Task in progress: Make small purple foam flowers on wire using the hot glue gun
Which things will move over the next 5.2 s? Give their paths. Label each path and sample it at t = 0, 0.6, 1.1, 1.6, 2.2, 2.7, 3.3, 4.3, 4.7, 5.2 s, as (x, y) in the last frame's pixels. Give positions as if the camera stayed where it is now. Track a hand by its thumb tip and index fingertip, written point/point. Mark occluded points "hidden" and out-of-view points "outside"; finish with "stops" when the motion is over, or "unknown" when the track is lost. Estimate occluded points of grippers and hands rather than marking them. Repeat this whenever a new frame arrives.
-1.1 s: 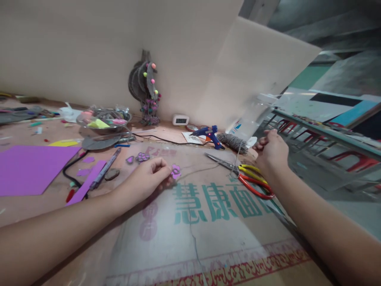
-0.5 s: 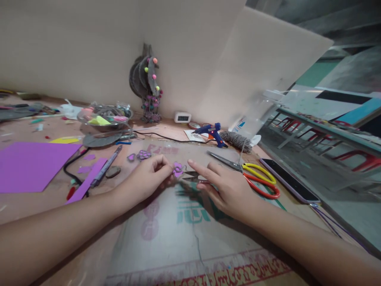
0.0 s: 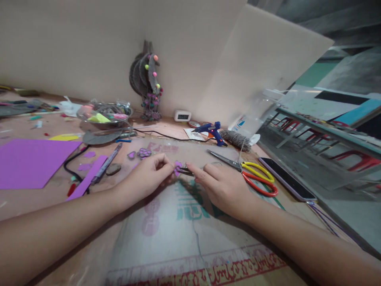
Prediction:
purple foam flower with twine: (177, 168) (178, 168) (179, 168) (181, 170) (187, 176) (186, 176) (187, 174) (185, 173) (184, 170) (183, 169)
pink thread snips: (188, 172) (185, 172) (186, 178) (202, 192) (208, 171) (206, 175) (207, 175) (215, 139) (200, 154) (200, 154)
left hand: (176, 165)/(171, 174) (178, 166)/(172, 175) (177, 167)/(171, 176) (179, 166)/(174, 176) (184, 173)/(180, 185) (184, 180)/(182, 187) (186, 180)/(184, 183) (183, 169)/(177, 179) (182, 166)/(178, 176) (182, 165)/(177, 175)
right hand: (201, 180)/(188, 166) (200, 185)/(186, 168) (201, 187)/(185, 172) (199, 181)/(199, 176) (193, 173)/(196, 183) (191, 174)/(193, 185) (193, 175)/(190, 181) (215, 148)/(211, 144) (199, 173)/(201, 164) (200, 184)/(205, 172)

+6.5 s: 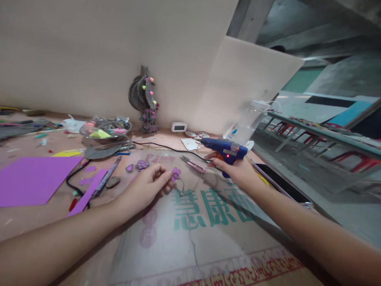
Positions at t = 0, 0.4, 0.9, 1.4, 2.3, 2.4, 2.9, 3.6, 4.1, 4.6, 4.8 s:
purple foam flower with twine: (176, 173) (176, 174) (175, 174) (176, 174) (176, 174) (176, 173) (176, 173) (175, 173) (176, 175) (179, 181) (178, 180)
blue hot glue gun: (225, 148) (215, 183) (212, 184) (211, 184) (216, 185) (222, 184) (211, 136) (206, 138) stops
left hand: (174, 171)/(171, 179) (174, 171)/(171, 180) (174, 172)/(171, 181) (174, 172)/(172, 181) (175, 170)/(171, 180) (175, 170)/(171, 180) (175, 171)/(171, 179) (174, 170)/(170, 179) (176, 173)/(172, 183) (176, 178)/(172, 188) (176, 178)/(172, 187)
right hand: (214, 158)/(211, 156) (207, 193)/(207, 191) (203, 193)/(210, 192) (203, 193)/(211, 193) (207, 194)/(212, 192) (212, 193)/(214, 189) (210, 141)/(210, 140) (210, 150)/(215, 150) (189, 178)/(187, 178) (186, 176)/(184, 172) (184, 185)/(182, 175)

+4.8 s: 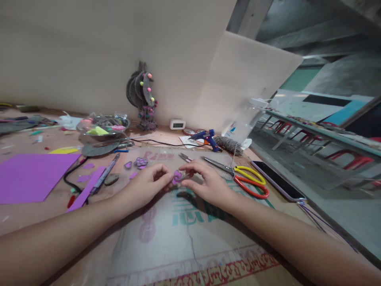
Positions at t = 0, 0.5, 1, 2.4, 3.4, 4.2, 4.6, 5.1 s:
right hand: (182, 181)/(180, 171) (181, 176)/(179, 176) (182, 174)/(182, 178) (181, 177)/(179, 181) (182, 177)/(181, 183) (182, 181)/(181, 160) (201, 151)/(199, 160) (181, 182)/(178, 168)

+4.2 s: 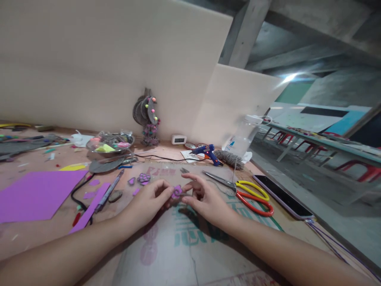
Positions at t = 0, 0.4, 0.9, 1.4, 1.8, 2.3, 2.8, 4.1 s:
pink thread snips: (186, 171) (186, 171) (186, 171) (186, 171) (186, 171) (192, 175) (196, 169) (195, 186)
right hand: (183, 197)/(182, 175) (200, 167)/(199, 175) (183, 198)/(179, 184) (185, 191)/(185, 198) (206, 165)/(207, 172) (195, 179)/(192, 169) (203, 168)/(196, 166) (197, 189)/(191, 179)

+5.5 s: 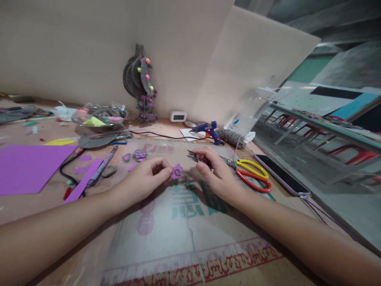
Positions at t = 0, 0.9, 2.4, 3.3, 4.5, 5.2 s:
purple foam flower with twine: (177, 171) (176, 171) (178, 168) (177, 166) (176, 167) (174, 161)
pink thread snips: (199, 158) (185, 174) (186, 160) stops
blue hot glue gun: (206, 129) (206, 129) (206, 129) (206, 129) (207, 128) (219, 166)
left hand: (173, 170)/(168, 178) (171, 171)/(167, 178) (175, 165)/(172, 175) (173, 163)/(171, 172) (173, 163)/(172, 171) (170, 160)/(168, 169)
right hand: (195, 166)/(190, 157) (190, 179)/(184, 168) (197, 162)/(191, 151) (188, 199)/(189, 191) (209, 134)/(212, 130) (208, 175)/(212, 174)

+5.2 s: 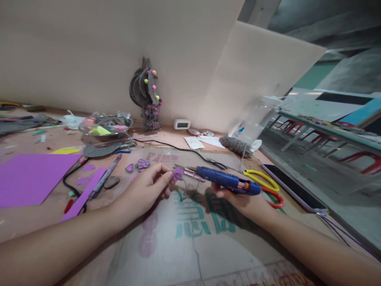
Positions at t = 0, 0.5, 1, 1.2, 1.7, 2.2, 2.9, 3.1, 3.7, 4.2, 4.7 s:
purple foam flower with twine: (178, 173) (179, 175) (179, 175) (179, 175) (179, 175) (178, 175) (178, 174) (179, 174) (178, 172) (179, 172) (182, 185)
blue hot glue gun: (226, 180) (221, 190) (220, 190) (220, 190) (219, 190) (219, 190) (241, 147) (218, 131) (211, 136) stops
left hand: (174, 172)/(172, 181) (173, 173)/(172, 182) (174, 173)/(173, 182) (174, 173)/(173, 183) (174, 174)/(173, 183) (174, 174)/(173, 183) (176, 172)/(174, 182) (177, 172)/(174, 182) (176, 170)/(172, 180) (176, 170)/(173, 180) (178, 183)/(173, 192)
right hand: (215, 190)/(218, 188) (210, 201)/(215, 197) (209, 200)/(216, 197) (209, 200)/(216, 196) (209, 199)/(217, 197) (209, 200)/(215, 196) (230, 156)/(225, 157) (217, 137)/(216, 139) (221, 138)/(225, 143) (187, 187)/(191, 175) (193, 181)/(191, 182)

